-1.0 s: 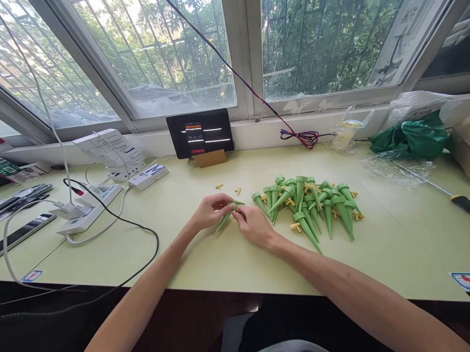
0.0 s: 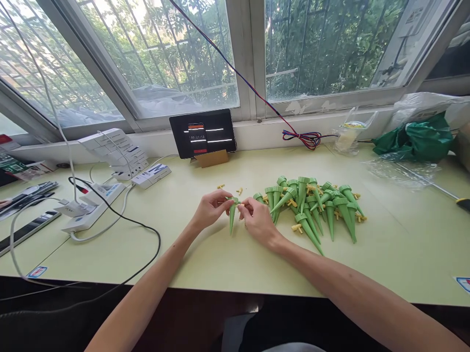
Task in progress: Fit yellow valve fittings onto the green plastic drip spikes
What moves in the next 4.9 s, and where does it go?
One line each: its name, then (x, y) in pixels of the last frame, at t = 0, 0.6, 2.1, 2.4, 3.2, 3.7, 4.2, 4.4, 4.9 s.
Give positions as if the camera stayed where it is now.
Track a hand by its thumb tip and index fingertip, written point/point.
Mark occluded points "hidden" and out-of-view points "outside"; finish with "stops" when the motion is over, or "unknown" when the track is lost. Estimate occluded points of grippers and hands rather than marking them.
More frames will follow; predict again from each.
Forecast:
green plastic drip spike: (232, 215) (232, 216) (326, 205) (325, 206) (328, 206) (344, 216) stops
green plastic drip spike: (238, 202) (238, 202) (238, 202) (238, 202) (238, 202) (238, 202) (238, 202) (238, 202) (220, 200)
yellow valve fitting: (241, 205) (239, 203) (326, 185) (324, 186) (327, 190) hidden hidden hidden hidden
left hand: (236, 202)/(234, 200) (236, 202)/(235, 202) (230, 196)/(228, 207) (231, 196)/(228, 208) (231, 197)/(228, 208) (230, 195)/(227, 206) (214, 187)/(215, 197) stops
right hand: (239, 205)/(239, 212) (239, 202)/(242, 214) (314, 193)/(320, 179) (310, 194)/(318, 182) (314, 191)/(324, 183) (280, 202)/(278, 200) (229, 205)/(227, 199) (229, 208)/(228, 202) (235, 208)/(227, 209)

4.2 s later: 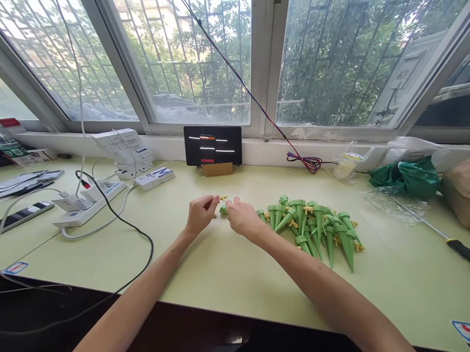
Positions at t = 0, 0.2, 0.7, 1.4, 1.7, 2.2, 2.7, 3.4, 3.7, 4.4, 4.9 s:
green plastic drip spike: (225, 212) (225, 212) (223, 212) (223, 205) (223, 208) (216, 207) (216, 207) (213, 206) (213, 204) (215, 210) (216, 210)
left hand: (219, 198)/(219, 207) (218, 198)/(217, 208) (219, 199)/(217, 210) (221, 198)/(221, 201) (224, 199)/(222, 199) (219, 194)/(220, 198) (218, 195)/(222, 197) (216, 195)/(221, 195) (214, 193)/(218, 196) (221, 196)/(223, 206) (223, 195)/(220, 207)
right hand: (231, 217)/(229, 211) (230, 221)/(229, 215) (236, 221)/(228, 221) (227, 215)/(225, 212) (224, 216)/(222, 213) (243, 206)/(240, 204) (245, 212)/(239, 212) (244, 212)/(238, 213) (244, 213)/(237, 213) (235, 212)/(230, 214) (234, 214)/(232, 216)

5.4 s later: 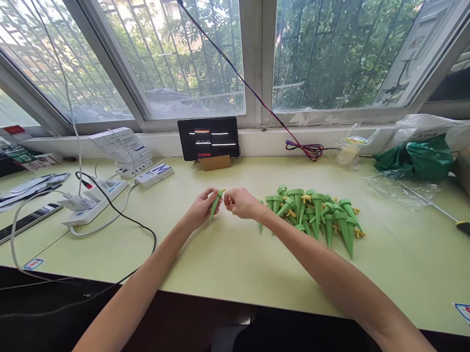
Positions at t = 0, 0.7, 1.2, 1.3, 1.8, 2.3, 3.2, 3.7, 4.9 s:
green plastic drip spike: (215, 204) (215, 204) (214, 208) (214, 207) (213, 204) (215, 205) (225, 209) (227, 210) (227, 214)
left hand: (220, 190)/(218, 197) (220, 192)/(225, 202) (223, 194)/(226, 203) (224, 195)/(225, 202) (220, 191)/(220, 202) (220, 191)/(222, 198) (225, 195)/(228, 199) (225, 197)/(226, 200) (227, 200)/(228, 203)
right hand: (231, 208)/(226, 210) (227, 205)/(225, 204) (227, 208)/(224, 206) (228, 208)/(224, 205) (228, 208)/(226, 202) (225, 206)/(225, 199) (230, 201)/(230, 202) (229, 200)/(232, 203) (232, 206)/(233, 206)

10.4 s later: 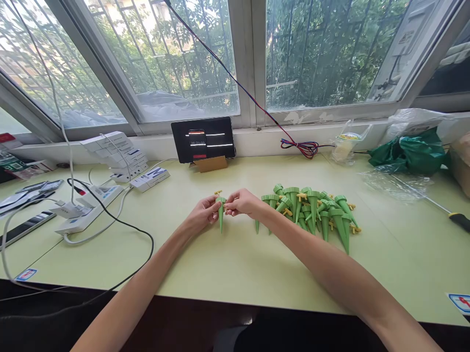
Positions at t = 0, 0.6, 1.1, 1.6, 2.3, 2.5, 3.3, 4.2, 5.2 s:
green plastic drip spike: (221, 213) (221, 213) (222, 212) (221, 212) (220, 211) (221, 212) (219, 211) (218, 206) (203, 198)
yellow valve fitting: (225, 205) (225, 205) (225, 205) (224, 204) (224, 204) (224, 204) (224, 203) (224, 199) (210, 187)
left hand: (223, 202)/(224, 205) (223, 201)/(224, 206) (224, 202)/(225, 205) (222, 200)/(224, 206) (222, 199)/(224, 205) (223, 199)/(223, 206) (223, 198)/(221, 208) (219, 194)/(223, 200) (203, 187)/(212, 187)
right hand: (223, 208)/(227, 207) (223, 206)/(225, 207) (224, 207)/(225, 208) (223, 207)/(223, 208) (223, 206)/(224, 209) (223, 206)/(224, 208) (223, 205)/(224, 208) (225, 195)/(225, 204) (209, 225)/(207, 216)

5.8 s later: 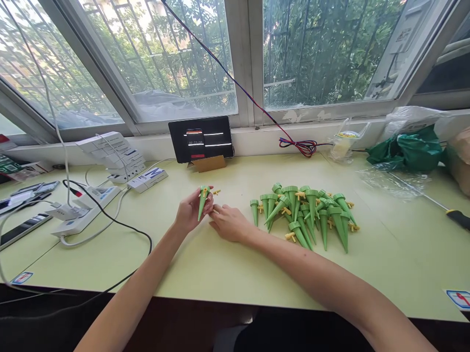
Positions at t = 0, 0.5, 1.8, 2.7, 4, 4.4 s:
green plastic drip spike: (203, 202) (209, 206) (223, 224) stops
yellow valve fitting: (211, 191) (215, 198) (230, 219) stops
left hand: (204, 189)/(212, 188) (209, 192)/(215, 194) (220, 200)/(218, 210) (223, 204)/(214, 215) (229, 211)/(229, 213) (230, 211)/(229, 214)
right hand: (211, 224)/(210, 218) (225, 219)/(222, 217) (242, 214)/(237, 217) (245, 210)/(238, 211) (237, 213)/(236, 215) (236, 213)/(234, 216)

